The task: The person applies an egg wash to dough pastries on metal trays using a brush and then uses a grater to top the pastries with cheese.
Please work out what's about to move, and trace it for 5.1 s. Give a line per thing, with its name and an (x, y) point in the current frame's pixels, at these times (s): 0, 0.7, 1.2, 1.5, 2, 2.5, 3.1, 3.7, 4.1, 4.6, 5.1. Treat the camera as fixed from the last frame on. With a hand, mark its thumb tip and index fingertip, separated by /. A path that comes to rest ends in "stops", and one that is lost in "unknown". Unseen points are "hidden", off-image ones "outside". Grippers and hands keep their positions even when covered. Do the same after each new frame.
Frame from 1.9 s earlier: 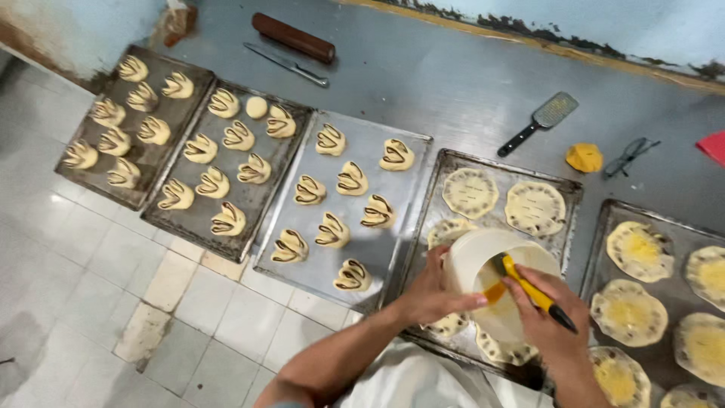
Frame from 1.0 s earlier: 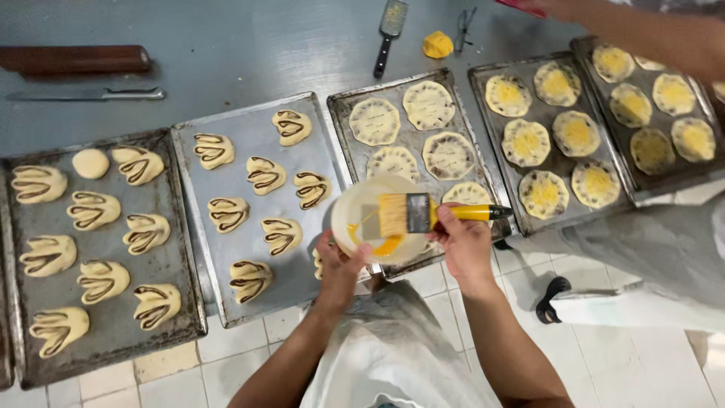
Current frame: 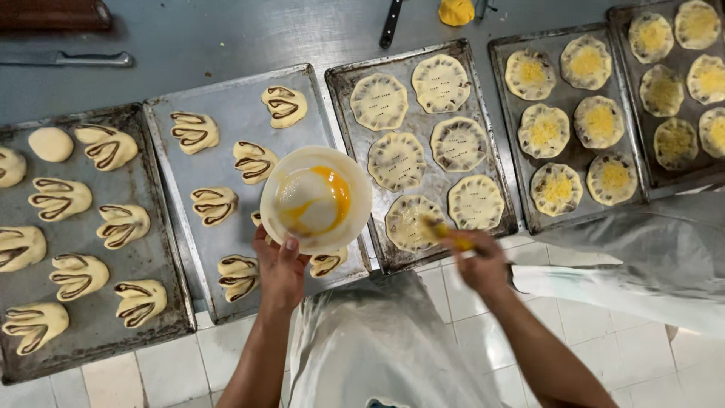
white plastic egg wash bowl: (316, 201) (293, 201) (288, 199) (287, 200) (277, 204) (317, 179) (344, 149) (312, 142) (315, 142) (328, 146) (337, 145)
yellow-handled brush: (451, 237) (432, 145) (435, 200) (425, 136) (394, 110) (474, 106) (411, 118) (404, 105) (442, 119) (422, 181) (470, 174)
left hand: (291, 239)/(270, 218) (272, 241)/(257, 217) (266, 237)/(251, 216) (267, 242)/(249, 223) (258, 247)/(243, 231) (307, 216)/(267, 195) (338, 179)/(303, 173) (292, 179)/(271, 174) (297, 181)/(276, 172) (306, 182)/(286, 170) (315, 182)/(291, 169)
right hand: (443, 243)/(444, 242) (429, 157)/(430, 155) (438, 198)/(436, 193) (426, 139)/(430, 137) (396, 135)/(391, 123) (460, 113)/(467, 102) (408, 120)/(408, 115) (420, 117)/(411, 100) (447, 130)/(449, 118) (429, 177)/(429, 175) (469, 191)/(470, 180)

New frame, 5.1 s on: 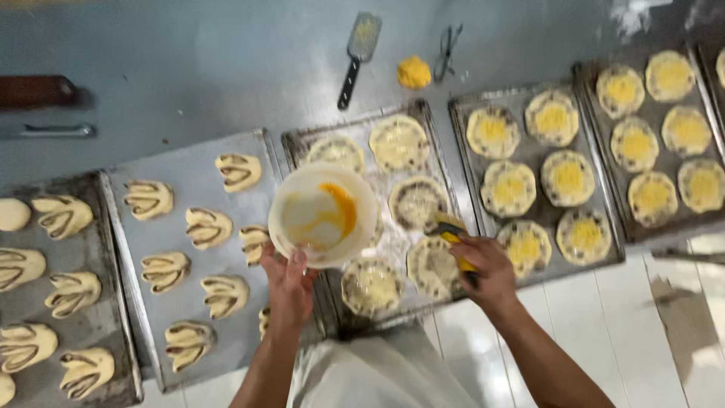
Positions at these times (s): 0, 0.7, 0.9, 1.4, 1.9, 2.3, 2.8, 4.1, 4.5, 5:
white plastic egg wash bowl: (324, 215) (377, 244) (419, 268) (395, 247) (346, 250) (363, 305) (268, 311) (208, 350) (198, 353) (168, 358)
yellow-handled brush: (455, 246) (520, 311) (447, 270) (525, 277) (467, 293) (379, 305) (321, 281) (312, 237) (268, 178) (230, 224)
left hand: (298, 255)/(279, 237) (360, 275)/(330, 242) (412, 302)/(388, 257) (368, 275)/(343, 252) (329, 290)/(298, 262) (360, 343)/(313, 309) (254, 354)/(233, 342) (188, 402)/(185, 389) outside/(179, 389) outside/(154, 395)
right hand: (455, 262)/(455, 254) (496, 306)/(502, 305) (449, 286)/(454, 273) (530, 280)/(529, 273) (474, 298)/(475, 292) (385, 314)/(380, 305) (319, 287)/(318, 275) (309, 244)/(310, 234) (265, 171)/(269, 172) (230, 236)/(235, 228)

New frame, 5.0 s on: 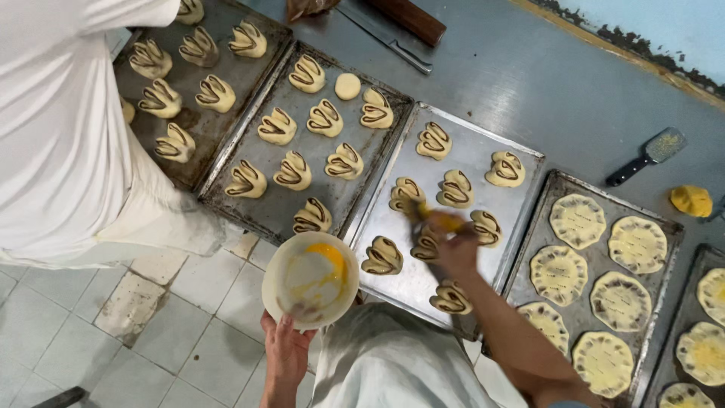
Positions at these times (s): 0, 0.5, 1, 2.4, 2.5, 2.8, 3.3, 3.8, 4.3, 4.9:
white plastic egg wash bowl: (310, 280) (309, 280) (307, 280) (351, 234) (343, 234) (347, 244) (348, 238) (340, 238) (331, 235) (309, 231)
yellow-handled brush: (437, 219) (479, 135) (451, 165) (504, 211) (522, 207) (447, 242) (418, 297) (481, 274) (451, 175) (467, 145)
left hand: (286, 318)/(279, 299) (284, 313)/(274, 295) (286, 315)/(275, 298) (325, 263)/(311, 250) (318, 268)/(306, 255) (320, 273)/(309, 258) (318, 269)/(309, 251) (310, 269)/(301, 250) (301, 270)/(295, 248) (281, 269)/(275, 249)
right hand: (431, 227)/(437, 223) (479, 130)/(478, 132) (449, 190)/(449, 172) (504, 208)/(508, 206) (512, 203)/(519, 198) (461, 250)/(452, 241) (429, 303)/(427, 294) (474, 281)/(479, 274) (445, 173)/(457, 173) (455, 144)/(463, 150)

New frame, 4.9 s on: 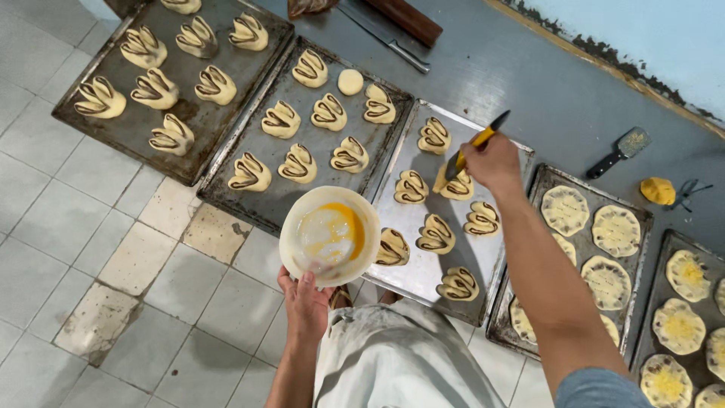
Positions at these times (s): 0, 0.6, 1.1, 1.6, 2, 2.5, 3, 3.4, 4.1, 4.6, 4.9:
white plastic egg wash bowl: (330, 236) (334, 238) (335, 236) (332, 233) (353, 237) (392, 244) (435, 280) (438, 293) (384, 255) (375, 253) (373, 243)
yellow-handled brush: (472, 147) (446, 167) (433, 164) (530, 202) (534, 233) (492, 287) (556, 336) (473, 305) (530, 324) (510, 332) (525, 306)
left hand: (308, 275)/(293, 256) (310, 272)/(295, 255) (312, 270)/(297, 254) (309, 270)/(292, 251) (327, 271)/(313, 254) (362, 274)/(342, 251) (409, 305)/(377, 273) (421, 326)/(387, 283) (353, 281)/(332, 261) (343, 278)/(323, 255) (342, 269)/(320, 246)
right hand: (462, 147)/(468, 152) (442, 164)/(454, 167) (426, 164)/(440, 156) (537, 201)/(537, 200) (530, 241)/(536, 237) (495, 296)/(498, 287) (552, 336)/(550, 333) (464, 312)/(469, 306) (521, 320)/(523, 316) (502, 336)/(510, 331) (527, 308)/(528, 305)

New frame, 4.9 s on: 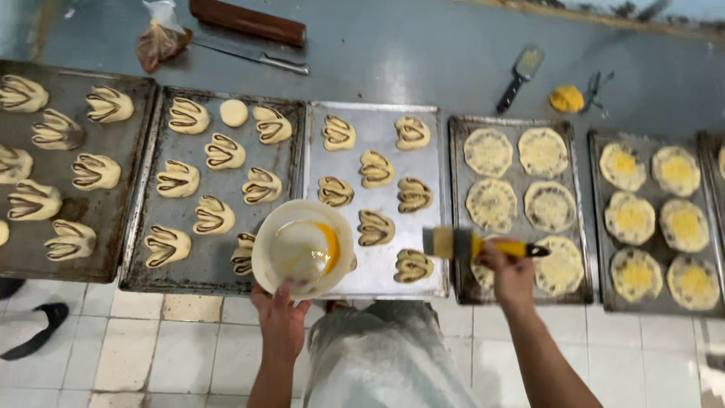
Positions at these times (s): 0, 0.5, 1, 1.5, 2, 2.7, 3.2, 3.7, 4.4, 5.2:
white plastic egg wash bowl: (302, 249) (301, 251) (302, 243) (297, 253) (399, 215) (466, 23) (475, 28) stops
yellow-handled brush: (487, 246) (471, 116) (433, 146) (425, 157) (445, 215) (486, 6) (492, 4) stops
black-handled metal grater: (520, 78) (520, 78) (520, 78) (520, 78) (520, 78) (520, 78) (520, 78) (543, 53) (424, 172) (296, 246)
yellow lump of cheese: (566, 99) (566, 99) (566, 99) (566, 99) (566, 99) (566, 99) (586, 92) (607, 85) (541, 134) (404, 242)
left hand: (284, 284)/(264, 270) (293, 288)/(273, 273) (293, 282)/(271, 267) (282, 295)/(263, 276) (374, 240)/(360, 223) (463, 32)/(461, 39) (523, 68)/(510, 67) (540, 79)/(526, 73) (432, 219)/(425, 211) (293, 297)/(283, 288)
right hand: (488, 247)/(489, 244) (464, 112)/(465, 112) (437, 161)/(438, 158) (430, 161)/(435, 157) (461, 216)/(462, 204) (600, 111)/(612, 97) (572, 71)/(574, 64) (633, 70)/(613, 65) (577, 120)/(552, 109) (421, 231)/(405, 224)

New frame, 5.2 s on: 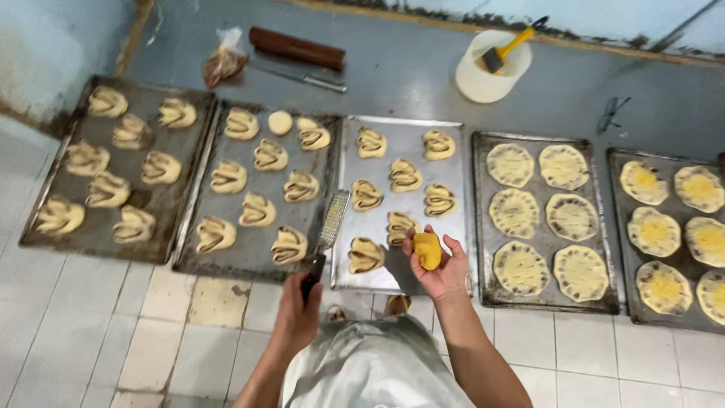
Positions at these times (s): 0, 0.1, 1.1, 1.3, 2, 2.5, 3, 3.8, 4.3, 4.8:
black-handled metal grater: (325, 241) (337, 249) (394, 266) (393, 259) (388, 248) (390, 253) (401, 245) (420, 234) (426, 237) (421, 227)
yellow lump of cheese: (427, 249) (425, 262) (407, 270) hidden hidden hidden (434, 237) (438, 238) (443, 227) (447, 217)
left hand: (317, 288)/(309, 278) (329, 294)/(323, 289) (388, 300)/(386, 286) (390, 291)/(387, 278) (382, 281)/(381, 272) (384, 284)/(383, 274) (394, 275)/(394, 266) (411, 261)/(411, 256) (417, 264)/(418, 258) (410, 256)/(413, 254)
right hand: (444, 239)/(430, 232) (438, 241)/(430, 240) (413, 253)/(411, 249) (417, 230)/(416, 229) (412, 225)/(414, 224) (412, 227)/(414, 227) (438, 222)/(439, 221) (443, 210)/(444, 208) (447, 211)/(450, 213) (449, 201)/(450, 199)

